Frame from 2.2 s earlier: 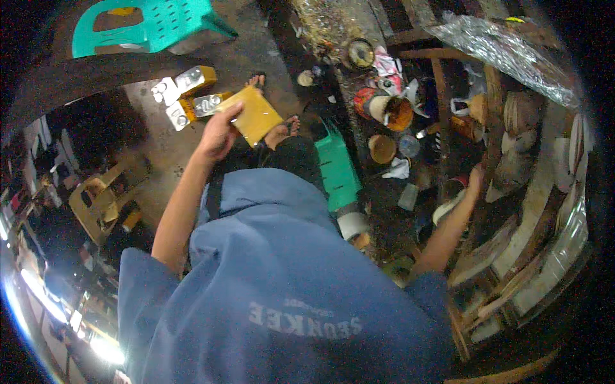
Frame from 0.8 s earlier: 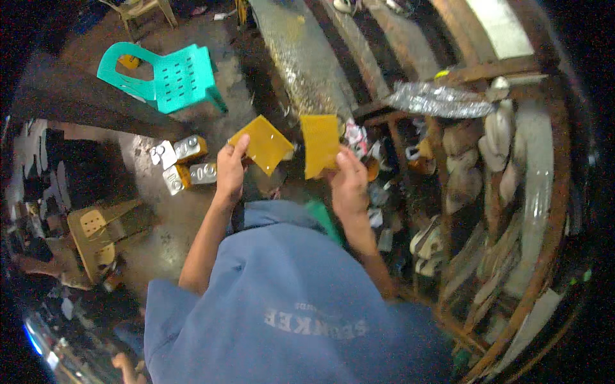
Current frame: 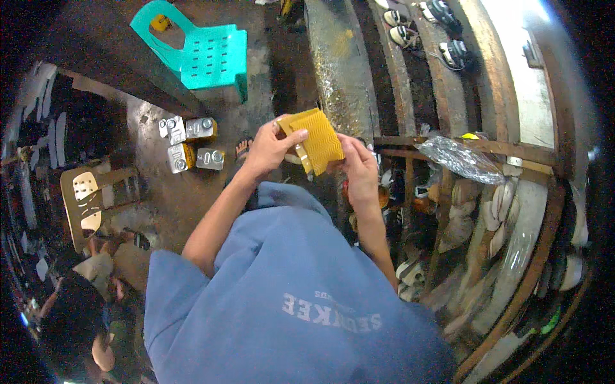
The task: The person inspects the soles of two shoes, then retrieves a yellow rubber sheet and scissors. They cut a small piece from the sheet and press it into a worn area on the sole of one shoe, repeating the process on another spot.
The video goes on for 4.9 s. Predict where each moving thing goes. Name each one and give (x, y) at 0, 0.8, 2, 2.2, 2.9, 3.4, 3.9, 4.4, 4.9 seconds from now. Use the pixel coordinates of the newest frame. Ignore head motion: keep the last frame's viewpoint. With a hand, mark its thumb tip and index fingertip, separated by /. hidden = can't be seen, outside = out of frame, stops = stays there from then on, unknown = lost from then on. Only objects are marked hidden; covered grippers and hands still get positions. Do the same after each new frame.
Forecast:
large yellow rubber sheet: (291, 130) (309, 92) (364, 72) stops
small yellow rubber piece: (320, 140) (338, 89) (360, 89) stops
black sneaker with white sole: (439, 13) (439, 13) (439, 13) (439, 13) (439, 13) (439, 13) (439, 13) (440, 12) (333, 33)
green plastic chair: (199, 53) (199, 53) (199, 53) (199, 53) (218, 34) (205, 48) hidden hidden hidden
left hand: (306, 130)/(305, 121) (307, 70)/(310, 71) (296, 49)/(291, 52) (255, 27)/(247, 35) (229, 26)/(218, 31) (215, 50)/(208, 52) (211, 47)/(206, 47) (273, 9)/(266, 13) outside/(339, 0)
right hand: (344, 142)/(334, 135) (350, 90)/(346, 89) (308, 118)/(308, 122) (293, 129)/(291, 135) (297, 71)/(280, 84) (277, 64)/(289, 87) (275, 48)/(285, 58) (434, 1)/(455, 16) (317, 46)/(320, 33)

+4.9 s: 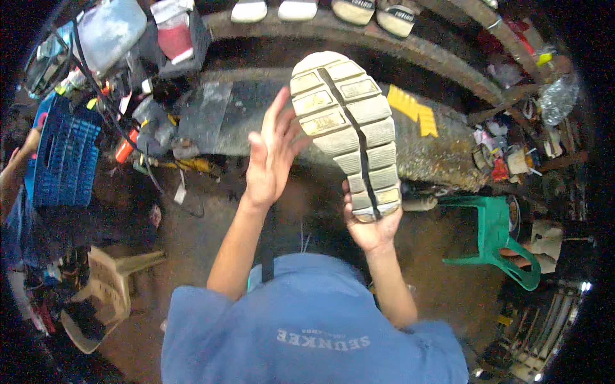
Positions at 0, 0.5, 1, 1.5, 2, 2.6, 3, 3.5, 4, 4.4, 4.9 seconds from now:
large yellow rubber sheet: (404, 103) (404, 103) (404, 103) (404, 103) (403, 97) (354, 209) (342, 216) stops
black sneaker with white sole: (348, 130) (297, 158) (298, 170) (278, 196) (281, 202) (294, 167) (288, 168) (290, 170) (292, 171) stops
left hand: (252, 135)/(287, 95) (266, 139)/(293, 126) (269, 149)/(291, 140) (249, 184)/(276, 172) (258, 197)/(276, 181) (269, 154)/(281, 139) (258, 154)/(274, 136) unknown
right hand: (397, 178)/(370, 162) (350, 189)/(304, 197) (355, 191)/(352, 191) (409, 136)/(400, 148) (402, 98)/(416, 99) (368, 202)/(372, 179) (356, 210)/(364, 188) (352, 212)/(363, 189) stops

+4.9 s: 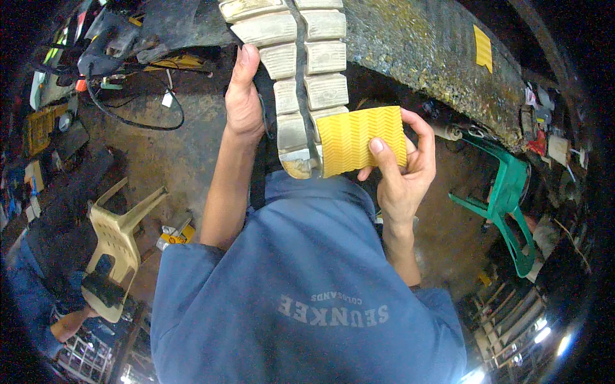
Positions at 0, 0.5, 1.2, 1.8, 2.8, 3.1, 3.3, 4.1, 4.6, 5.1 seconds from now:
large yellow rubber sheet: (361, 140) (363, 142) (363, 138) (363, 141) (359, 142) (385, 131) (401, 123) (425, 120) (423, 117) (412, 111)
black sneaker with white sole: (299, 69) (302, 72) (308, 67) hidden (301, 72) (291, 66) (298, 46) outside outside outside
left hand: (235, 46)/(280, 23) (238, 49)/(281, 24) (261, 39)/(286, 24) unknown
right hand: (377, 137)/(399, 110) (377, 138)/(399, 111) (375, 132)/(390, 108) (374, 135)/(391, 111) (374, 139)/(390, 111) (403, 137)/(404, 111) (417, 137)/(422, 118) (424, 140)/(435, 136) (439, 132)/(434, 118) (427, 124)/(424, 113)

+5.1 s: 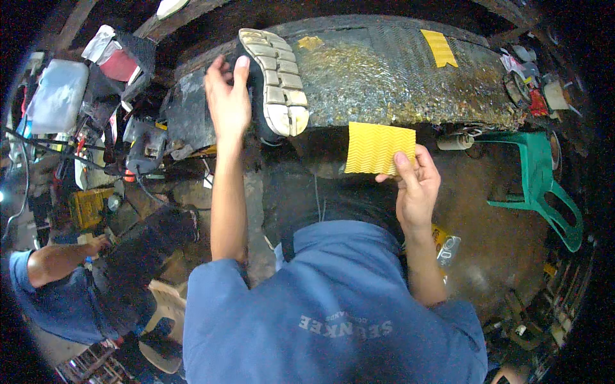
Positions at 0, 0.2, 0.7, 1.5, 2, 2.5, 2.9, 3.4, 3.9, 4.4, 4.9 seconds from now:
large yellow rubber sheet: (381, 149) (372, 148) (365, 154) (372, 151) (339, 150) (325, 150) (331, 152) (331, 153) (331, 145) (340, 115) (342, 109)
black sneaker with white sole: (273, 84) (275, 83) (275, 83) (275, 82) (269, 100) (266, 107) (272, 107) (272, 108) (280, 108) (277, 122) (282, 118)
left hand: (244, 58)/(219, 56) (177, 301)/(167, 292) outside (312, 122)/(262, 85) (309, 144)/(251, 130) (318, 152)/(252, 141) (325, 154)/(259, 143) (325, 158)/(260, 146) (331, 157)/(268, 140) (352, 180)/(295, 152) (310, 139)/(302, 124)
right hand: (400, 153)/(396, 144) (390, 152)/(386, 143) (385, 155)/(380, 147) (392, 153)/(387, 144) (363, 147)/(355, 138) (345, 144)/(337, 137) (335, 145)/(336, 137) (334, 141)/(334, 131) (330, 137)/(336, 122) (336, 112)/(337, 97) (338, 105)/(336, 93)

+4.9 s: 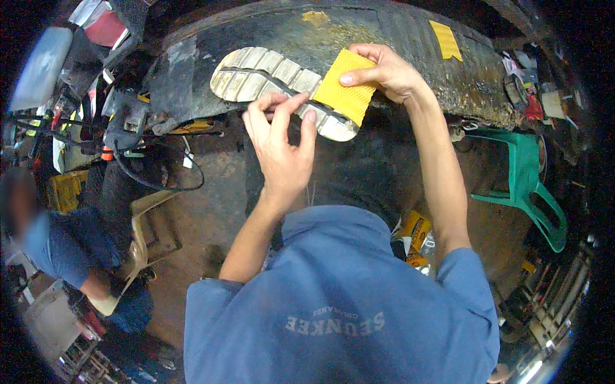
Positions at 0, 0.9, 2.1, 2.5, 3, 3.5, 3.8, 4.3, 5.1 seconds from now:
large yellow rubber sheet: (346, 86) (345, 86) (348, 82) (343, 71) (259, 57) (294, 93) (370, 95) (416, 55) (446, 66)
black sneaker with white sole: (283, 89) (286, 84) (286, 82) (286, 82) (307, 71) (285, 66) stops
left hand: (311, 115)/(304, 97) (320, 108)/(309, 91) (331, 106)/(318, 75) (327, 97)/(320, 75) (259, 92)/(252, 60) (296, 121)/(296, 91) (360, 125)/(368, 95) (411, 79)/(410, 50) (433, 84)/(421, 64)
right hand: (343, 82)/(340, 70) (340, 83)/(336, 70) (339, 83)/(345, 61) (378, 85)/(387, 70) (330, 99)/(345, 70) (421, 81)/(430, 73) (457, 120)/(463, 119) (520, 57)/(514, 56) (540, 64)/(537, 63)

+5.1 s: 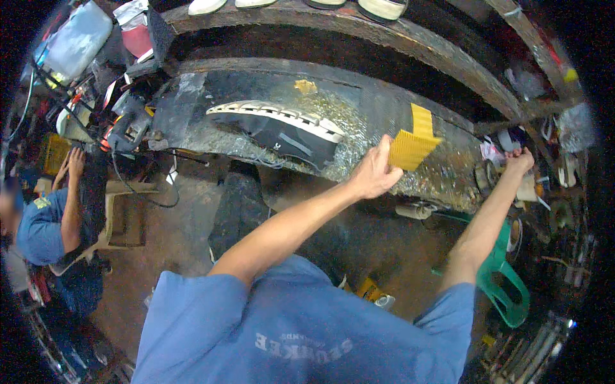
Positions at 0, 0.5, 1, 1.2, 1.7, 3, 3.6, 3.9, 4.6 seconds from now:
large yellow rubber sheet: (412, 150) (336, 160) (285, 149) (280, 149) (282, 146) (300, 149) (305, 155) (305, 158) (321, 167)
dark metal scissors: hidden (415, 164) (382, 156) (385, 153) (381, 158) (316, 216) (321, 222) (321, 222) (327, 226)
left hand: (396, 165)/(390, 145) (326, 196)/(335, 169) (283, 194)/(290, 159) (281, 194)/(285, 157) (281, 193)/(282, 151) (292, 196)/(287, 154) (295, 193)/(301, 180) (295, 194)/(297, 190) (308, 198)/(309, 195)
right hand: (524, 147)/(520, 146) (382, 186)/(418, 184) (370, 166)/(380, 163) (377, 171)/(384, 163) (367, 182)/(384, 178) (285, 265)/(316, 240) (286, 272)/(320, 247) (283, 274)/(317, 251) (289, 279)/(321, 255)

